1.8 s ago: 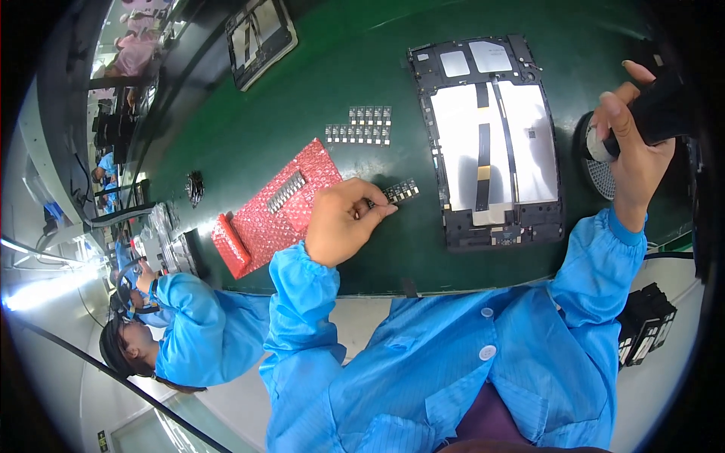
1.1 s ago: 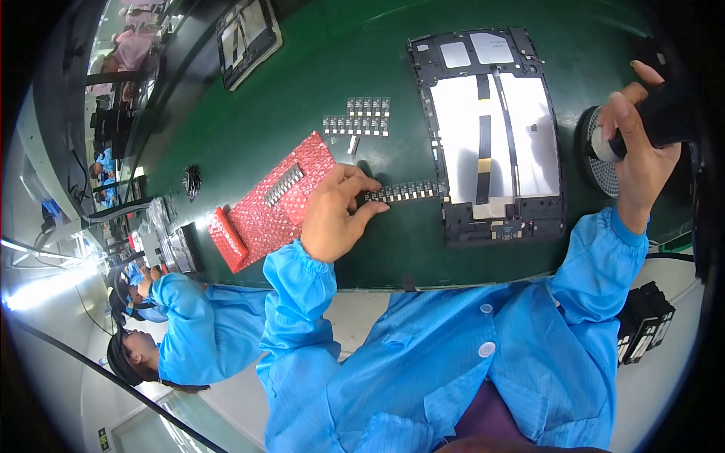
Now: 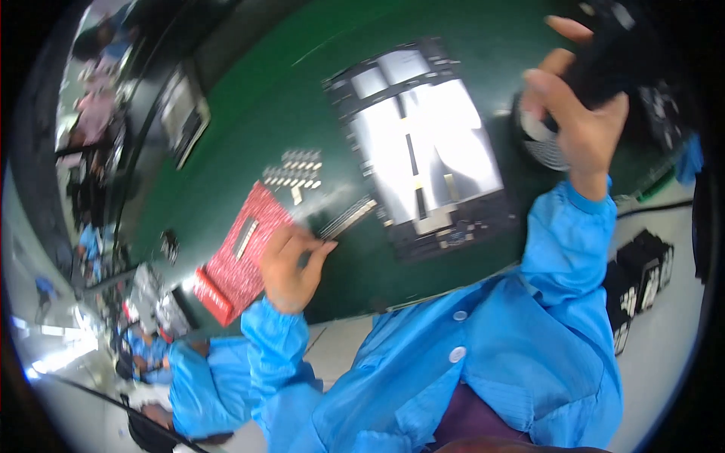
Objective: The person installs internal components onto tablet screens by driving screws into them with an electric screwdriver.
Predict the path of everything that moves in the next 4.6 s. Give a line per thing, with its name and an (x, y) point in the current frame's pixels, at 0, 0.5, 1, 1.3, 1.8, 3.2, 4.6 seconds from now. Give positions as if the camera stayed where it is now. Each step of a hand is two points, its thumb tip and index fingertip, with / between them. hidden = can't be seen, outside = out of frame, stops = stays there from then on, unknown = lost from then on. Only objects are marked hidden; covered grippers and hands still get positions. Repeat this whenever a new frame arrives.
black electric screwdriver: (595, 74) (622, 63) (589, 51) (584, 51) (623, 63) (403, 23) (599, 28)
tablet screen assembly: (423, 147) (426, 140) (430, 138) (435, 138) (435, 138) (454, 152) (447, 147)
left hand: (326, 246)/(314, 247) (434, 185)/(423, 189) (435, 184)/(429, 183) (393, 177)/(387, 173) (363, 145)/(360, 141) (398, 137)/(367, 76) (392, 137)/(359, 76)
right hand: (535, 73)/(544, 27) (584, 56)/(601, 37) (537, 48)/(555, 27) (529, 48)/(546, 28) (565, 58)/(578, 28) (333, 102)/(334, 45) (514, 15)/outside

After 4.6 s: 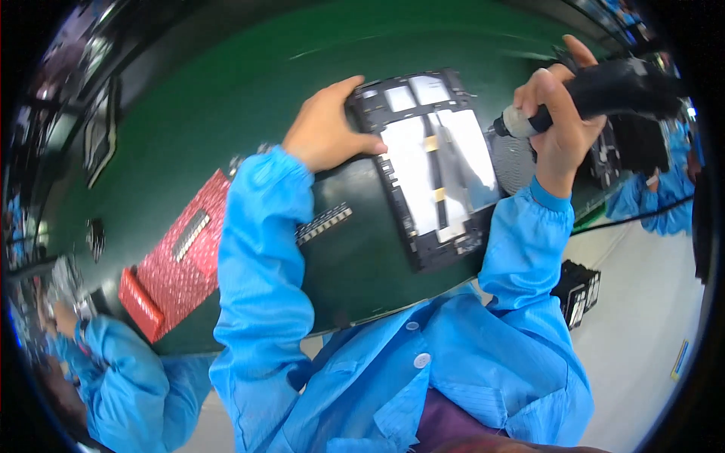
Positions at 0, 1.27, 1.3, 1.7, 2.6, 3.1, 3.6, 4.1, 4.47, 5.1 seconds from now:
black electric screwdriver: (589, 94) (573, 96) (576, 96) (602, 116) (607, 140) (598, 136) (529, 113) (522, 124) (500, 102) (422, 46)
tablet screen assembly: (434, 164) (437, 164) (438, 163) (474, 154) (474, 154) (474, 154) (442, 193) (439, 198) (431, 193) (424, 171)
left hand: (375, 149)/(352, 85) (361, 155)/(343, 89) (361, 155)/(343, 89) (459, 164)/(457, 138) (510, 152)/(508, 147) (405, 155)/(407, 141) (376, 193)/(371, 157) (388, 193)/(384, 156) (385, 192)/(372, 157) (384, 207)/(377, 198)
right hand: (535, 72)/(553, 39) (526, 83)/(541, 76) (527, 84)/(543, 76) (546, 101)/(567, 82) (572, 120)/(591, 108) (554, 123)/(574, 104) (423, 145)/(459, 70) (419, 184)/(482, 140) (404, 132)/(434, 67) (348, 70)/(371, 34)

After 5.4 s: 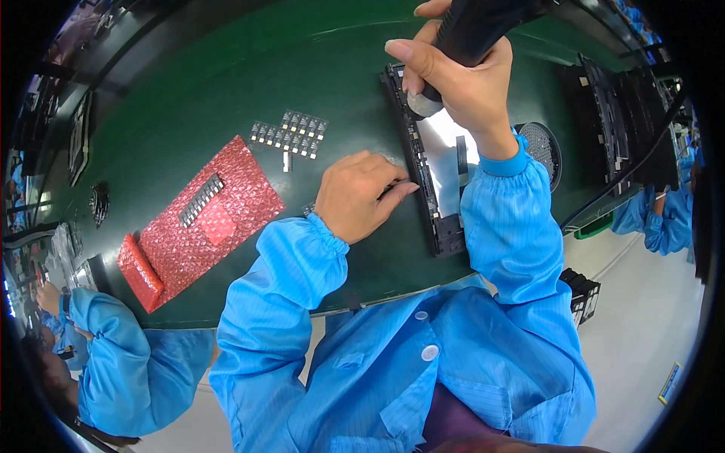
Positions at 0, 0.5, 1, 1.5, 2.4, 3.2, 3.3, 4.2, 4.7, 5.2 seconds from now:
black electric screwdriver: (470, 31) (458, 42) (463, 59) (472, 49) (584, 116) (543, 112) (543, 109) (558, 96) (564, 108) (517, 77)
tablet screen assembly: (453, 153) (453, 153) (453, 153) (453, 153) (418, 20) outside stops
left hand: (408, 187)/(401, 179) (394, 169)/(390, 159) (316, 315)/(310, 281) (450, 393)/(455, 419) (408, 93)/(412, 62) (406, 261)/(400, 208) (394, 240)/(388, 189) (424, 227)/(412, 195) (417, 222)/(411, 196) (371, 204)/(374, 183)
right hand: (395, 39)/(419, 13) (388, 46)/(409, 16) (396, 55)/(418, 15) (408, 67)/(432, 22) (521, 107)/(542, 75) (490, 112)/(512, 84) (489, 111)/(510, 84) (515, 93)/(537, 67) (519, 97)/(544, 77) (483, 108)/(500, 70)

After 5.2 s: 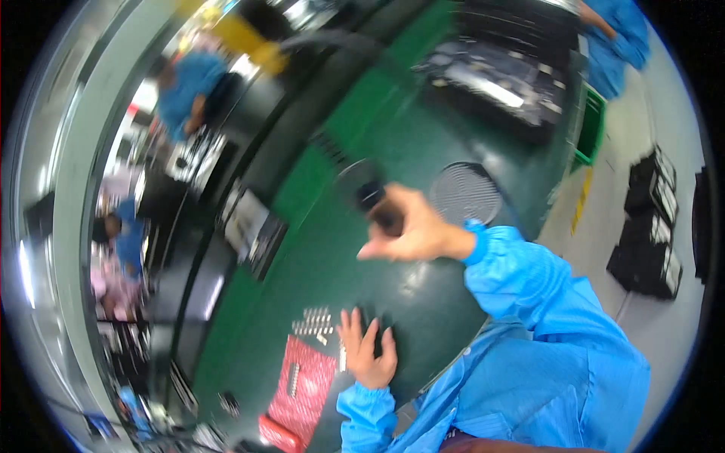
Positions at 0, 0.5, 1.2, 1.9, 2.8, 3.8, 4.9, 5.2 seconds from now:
black electric screwdriver: (374, 202) (390, 289) (400, 262) (393, 260) (431, 148) (447, 125) (465, 125) (463, 120)
tablet screen assembly: (498, 82) (498, 82) (501, 78) (424, 48) (394, 278) (408, 278) (415, 271) (415, 271)
left hand: (385, 330)/(375, 319) (448, 168)/(451, 132) (542, 144)/(549, 106) (418, 69)/(415, 38) (415, 354)/(404, 332) (440, 351)/(417, 315) (332, 333)/(320, 334) (331, 332)/(327, 336)
right hand: (367, 253)/(362, 210) (479, 322)/(396, 334) (482, 302)/(413, 311) (473, 301)/(409, 308) (461, 223)/(397, 185) (423, 184)/(399, 135) (443, 137)/(429, 104) (442, 142)/(432, 104)

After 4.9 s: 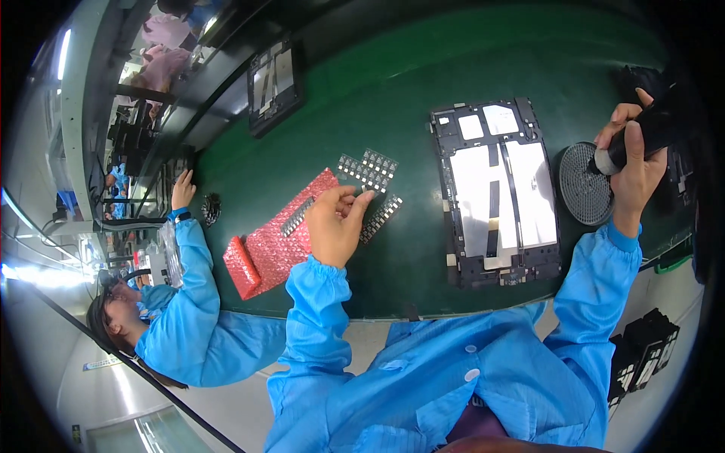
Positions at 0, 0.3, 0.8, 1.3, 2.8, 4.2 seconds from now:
black electric screwdriver: (646, 134) (646, 128) (637, 115) (668, 124) (661, 116) (655, 111)
round perforated screw tray: (587, 183) (587, 183) (587, 183) (587, 183) (597, 111) (578, 156)
left hand: (365, 199)/(352, 193) (363, 197)/(354, 199) (403, 231)/(396, 213) (536, 250)/(557, 184) (601, 139)/(601, 75) (575, 123)/(562, 111)
right hand: (628, 121)/(628, 85) (621, 123)/(628, 87) (613, 112)/(614, 95) (648, 115)/(661, 114) (646, 115)/(659, 105) (637, 108)/(655, 99)

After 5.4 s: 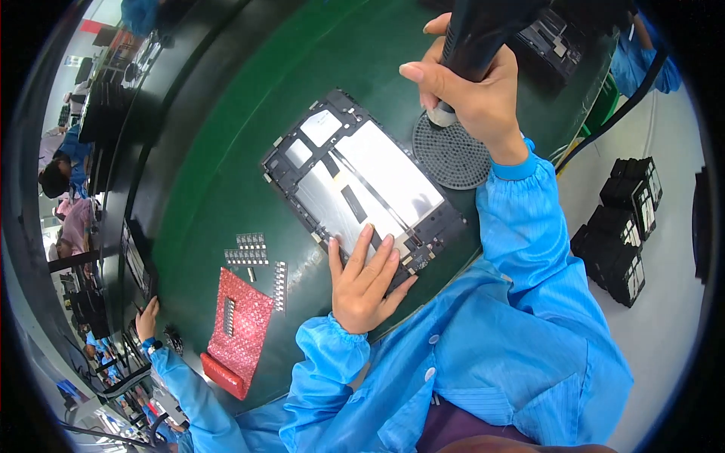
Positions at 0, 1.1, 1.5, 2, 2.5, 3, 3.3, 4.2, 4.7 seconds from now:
black electric screwdriver: (473, 43) (474, 41) (499, 36) (466, 37) (456, 35) (480, 55) (385, 114) (349, 108) (334, 154)
tablet screen assembly: (362, 190) (361, 181) (361, 181) (361, 181) (358, 190) (343, 200) (336, 211) stops
small silver component: (252, 274) (252, 274) (252, 274) (252, 274) (252, 274) (252, 274) (252, 274) (291, 256) (327, 257)
left hand: (405, 281)/(394, 250) (372, 216)/(360, 194) (432, 156)/(427, 146) (429, 208)/(419, 190) (399, 289)/(375, 255) (405, 277)/(370, 243) (284, 270)/(273, 266) (286, 263)/(290, 247) (328, 259)/(327, 249)
right hand: (411, 72)/(423, 35) (409, 72)/(419, 30) (437, 57)/(444, 13) (412, 66)/(421, 27) (402, 71)/(413, 33) (423, 73)/(410, 0) (341, 136)/(312, 49) (288, 152)/(300, 70) (318, 171)/(309, 98)

